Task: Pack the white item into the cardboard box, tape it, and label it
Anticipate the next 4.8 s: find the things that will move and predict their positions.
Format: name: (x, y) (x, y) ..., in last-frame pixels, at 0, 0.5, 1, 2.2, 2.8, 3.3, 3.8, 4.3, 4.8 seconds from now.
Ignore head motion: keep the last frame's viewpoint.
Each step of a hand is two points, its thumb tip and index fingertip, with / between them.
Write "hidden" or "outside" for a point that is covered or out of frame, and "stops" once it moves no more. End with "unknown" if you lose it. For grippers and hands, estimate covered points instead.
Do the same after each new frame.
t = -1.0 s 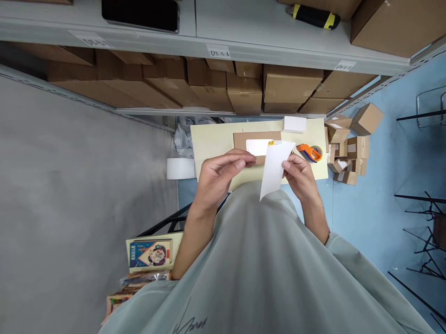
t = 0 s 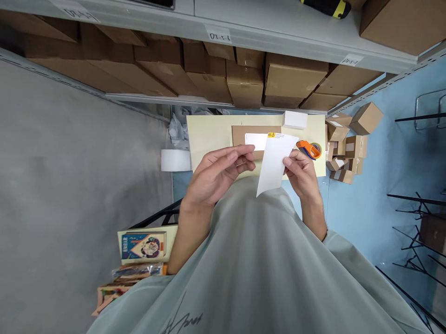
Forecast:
white shipping label: (274, 161) (272, 161) (273, 162) (272, 161) (272, 160) (272, 160) (271, 160) (269, 160) (267, 148)
left hand: (240, 152)/(248, 150) (238, 153)/(245, 151) (238, 154)/(244, 153) (250, 161)/(244, 159) (248, 160)/(244, 160) (248, 160)/(246, 159) (248, 160)/(246, 159) (248, 160)/(243, 159) (255, 171)/(242, 154)
right hand: (284, 159)/(285, 162) (282, 158)/(284, 161) (282, 159)/(285, 163) (280, 159)/(282, 162) (280, 158)/(282, 162) (280, 158)/(281, 162) (280, 158)/(282, 162) (279, 159)/(281, 162) (273, 162)/(272, 158)

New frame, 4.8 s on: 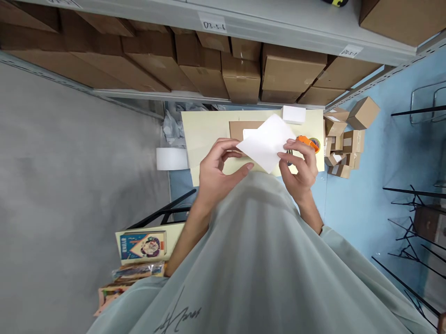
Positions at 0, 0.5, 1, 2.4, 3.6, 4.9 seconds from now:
white shipping label: (267, 143) (263, 152) (251, 151) (257, 138) stops
left hand: (255, 166)/(242, 148) (254, 164)/(242, 164) (236, 149)/(228, 151) (243, 136)/(244, 137) (258, 150)/(254, 134) (248, 160)/(246, 143)
right hand: (273, 157)/(272, 153) (265, 158)/(265, 149) (272, 149)/(278, 138) (269, 137)/(271, 136) (259, 143)/(260, 131) (262, 153)/(264, 139)

